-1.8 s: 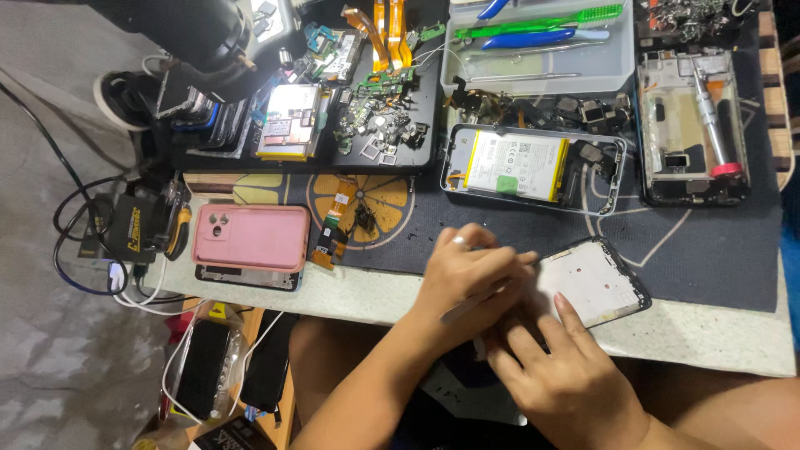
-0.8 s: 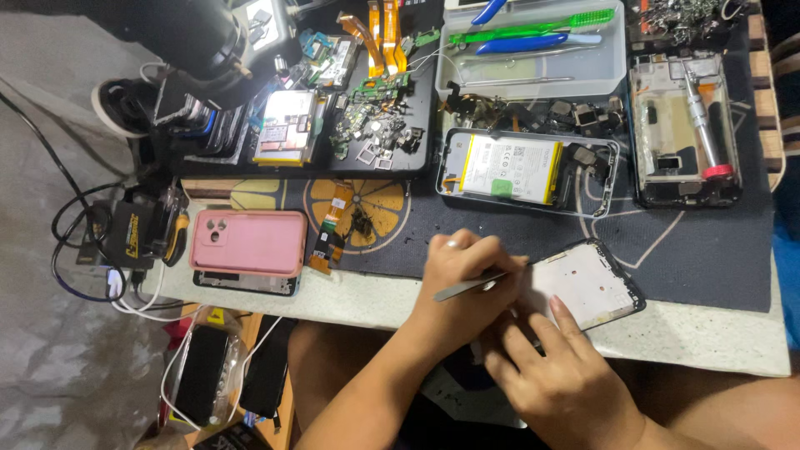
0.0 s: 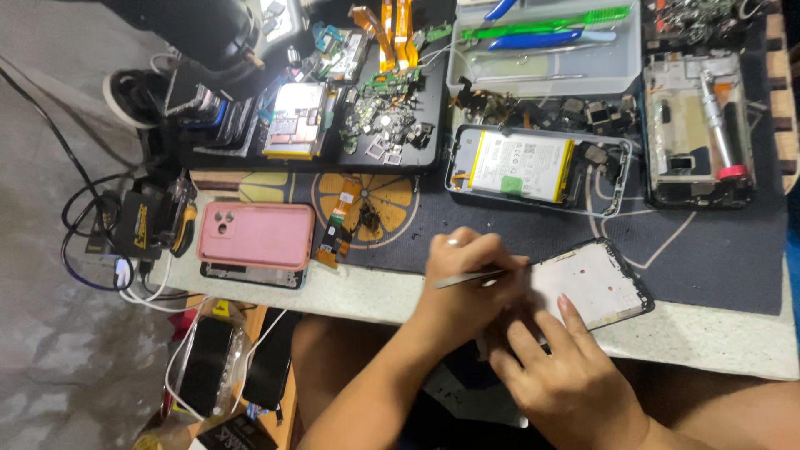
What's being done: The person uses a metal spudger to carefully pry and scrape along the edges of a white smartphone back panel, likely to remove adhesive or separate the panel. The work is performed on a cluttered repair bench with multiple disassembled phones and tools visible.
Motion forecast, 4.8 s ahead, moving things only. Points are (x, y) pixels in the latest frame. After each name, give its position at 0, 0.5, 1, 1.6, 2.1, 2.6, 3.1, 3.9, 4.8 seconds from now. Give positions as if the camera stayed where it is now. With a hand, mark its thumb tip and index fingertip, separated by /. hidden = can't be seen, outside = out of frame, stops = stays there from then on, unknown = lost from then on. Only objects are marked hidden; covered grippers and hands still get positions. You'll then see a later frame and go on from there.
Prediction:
white smartphone panel with black edges: (564, 300) (562, 300) (554, 297) (555, 298) (545, 300) (547, 299) (548, 301) (550, 299) (544, 308)
thin metal spudger: (480, 275) (495, 269) (407, 311) (431, 308) (385, 335) (401, 318) (392, 317) (418, 305) (470, 286)
left hand: (527, 270)/(505, 273) (541, 259)/(519, 265) (455, 294)/(441, 298) (481, 298)/(471, 294) (433, 316)/(426, 312) (443, 308)/(437, 304) (437, 310)/(433, 302) (462, 300)/(458, 294) (513, 276)/(500, 277)
right hand: (509, 363)/(499, 333) (509, 359)/(494, 319) (509, 361)/(494, 319) (507, 361)/(496, 324) (508, 361)/(485, 319) (512, 361)/(489, 319) (510, 362)/(487, 320) (509, 359)/(491, 321) (499, 377)/(485, 344)

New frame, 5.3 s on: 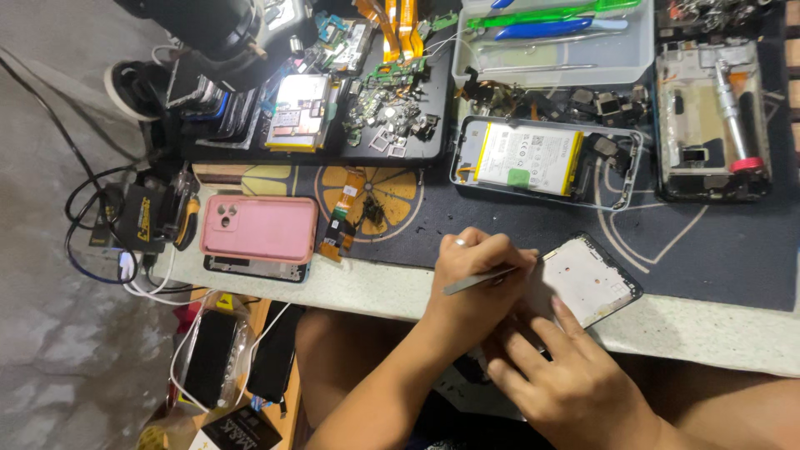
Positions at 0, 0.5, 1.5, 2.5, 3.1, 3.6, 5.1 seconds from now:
thin metal spudger: (488, 276) (501, 267) (442, 300) (471, 307) (490, 296) (498, 291) (483, 287)
left hand: (536, 265)/(519, 269) (546, 257)/(531, 259) (492, 286)/(485, 287) (515, 285)/(504, 286) (533, 280)/(523, 276) (544, 271)/(533, 269) (531, 272)/(523, 270)
right hand: (508, 374)/(494, 345) (511, 374)/(500, 352) (510, 378)/(498, 351) (508, 376)/(497, 353) (510, 378)/(497, 355) (511, 382)/(500, 359) (513, 385)/(512, 370)

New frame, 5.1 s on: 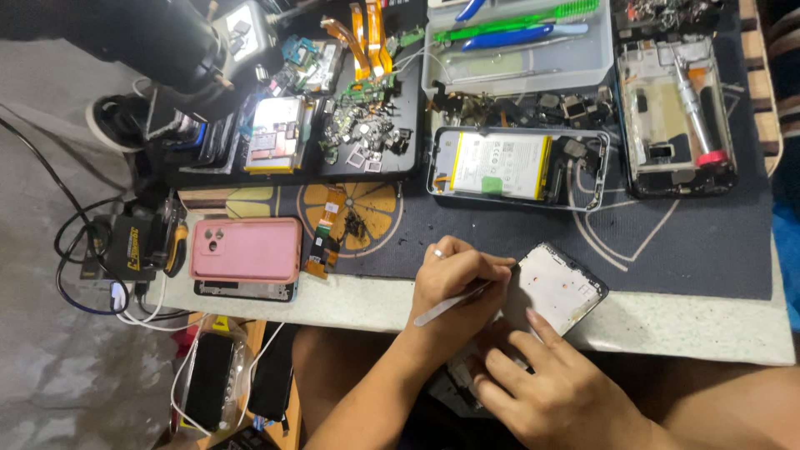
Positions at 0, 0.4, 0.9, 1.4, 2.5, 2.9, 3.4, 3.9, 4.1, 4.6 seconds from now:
white smartphone panel with black edges: (525, 325) (525, 324) (525, 326) (525, 326) (524, 326) (523, 334) (522, 335) (511, 335) stops
thin metal spudger: (461, 297) (463, 293) (469, 288) (485, 283) (458, 302) (472, 317) (436, 299) (432, 347) (460, 323) (454, 337)
left hand: (508, 280)/(498, 279) (510, 278)/(502, 274) (520, 263)/(508, 268) (532, 266)/(519, 268) (505, 284)/(492, 281) (515, 289)/(509, 285) (495, 269)/(494, 247) (449, 345)/(437, 343) (460, 321)/(451, 323) (452, 336)/(448, 333)
right hand: (496, 394)/(495, 379) (497, 396)/(491, 375) (492, 394)/(490, 372) (495, 390)/(486, 367) (498, 397)/(492, 377) (498, 400)/(491, 377) (502, 403)/(483, 375) (498, 407)/(483, 385) (504, 411)/(481, 386) (502, 410)/(477, 381)

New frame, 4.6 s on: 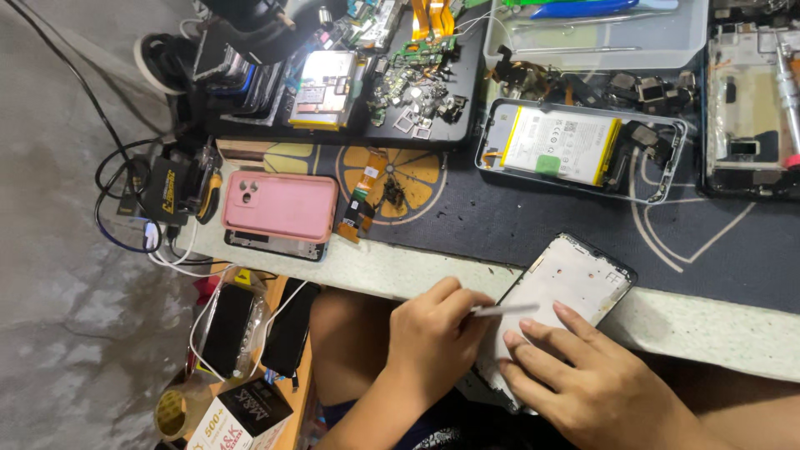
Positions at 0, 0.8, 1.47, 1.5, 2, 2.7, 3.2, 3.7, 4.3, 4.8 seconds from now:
thin metal spudger: (492, 311) (515, 277) (463, 397) (464, 397) (438, 345) (428, 347) (440, 316) (454, 306) (450, 309) (481, 305)
left hand: (490, 310)/(487, 307) (510, 282)/(495, 281) (451, 383)/(468, 354) (453, 384)/(470, 355) (461, 347)/(453, 335) (429, 349)/(434, 336) (458, 348)/(461, 344) (470, 334)/(460, 338) (458, 338)/(459, 333) (484, 322)/(478, 317)

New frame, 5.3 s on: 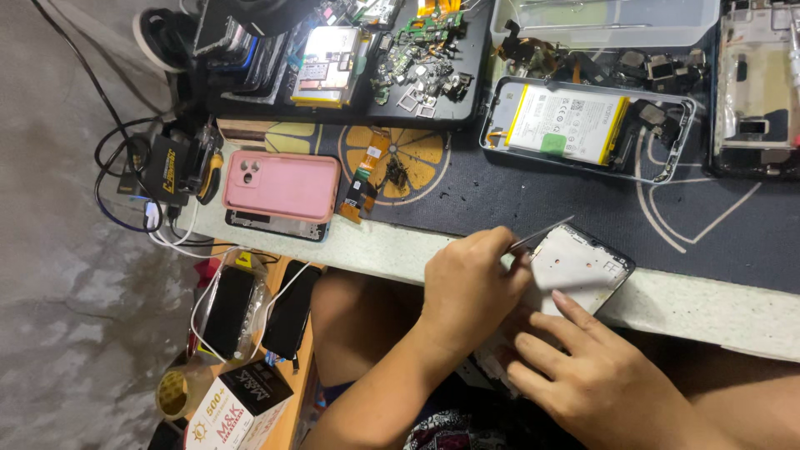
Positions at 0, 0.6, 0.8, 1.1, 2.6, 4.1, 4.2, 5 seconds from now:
thin metal spudger: (529, 239) (541, 216) (521, 231) (539, 238) (563, 232) (561, 226) (561, 226) (570, 223)
left hand: (524, 256)/(514, 255) (533, 239)/(525, 232) (515, 255)/(515, 246) (538, 253)/(532, 246) (559, 240)/(550, 237) (552, 245)/(545, 241) (552, 244)/(542, 240) (555, 238)/(543, 235)
right hand: (536, 385)/(523, 365) (542, 385)/(531, 369) (542, 386)/(530, 365) (542, 385)/(533, 366) (531, 378)/(536, 369) stops

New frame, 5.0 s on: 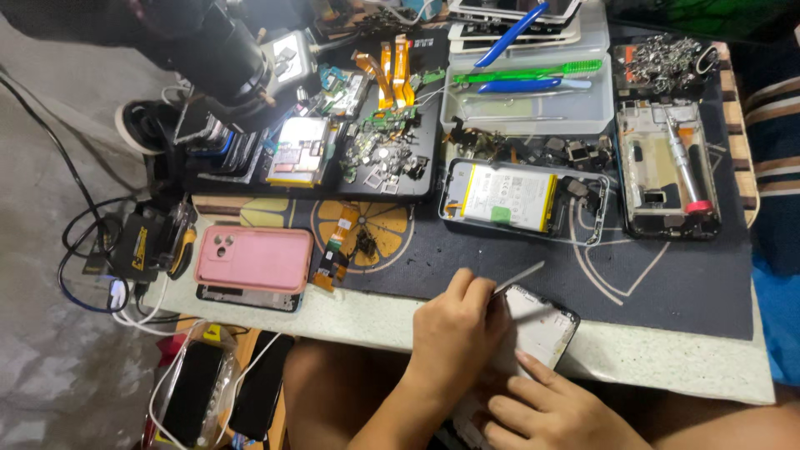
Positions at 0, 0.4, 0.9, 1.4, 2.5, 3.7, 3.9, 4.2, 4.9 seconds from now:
thin metal spudger: (510, 284) (468, 268) (514, 281) (526, 280) (468, 297) (511, 266) (504, 261) (476, 253) (501, 307)
left hand: (500, 297)/(490, 295) (474, 293)/(477, 294) (507, 292)/(500, 290) (508, 292)/(496, 297) (485, 303)/(475, 284) (499, 284)/(483, 289) (496, 280)/(479, 285) (468, 272)/(456, 276) (501, 314)/(485, 301)
right hand: (506, 444)/(499, 427) (518, 446)/(493, 417) (509, 442)/(508, 427) (510, 441)/(501, 425) (522, 444)/(498, 422) stops

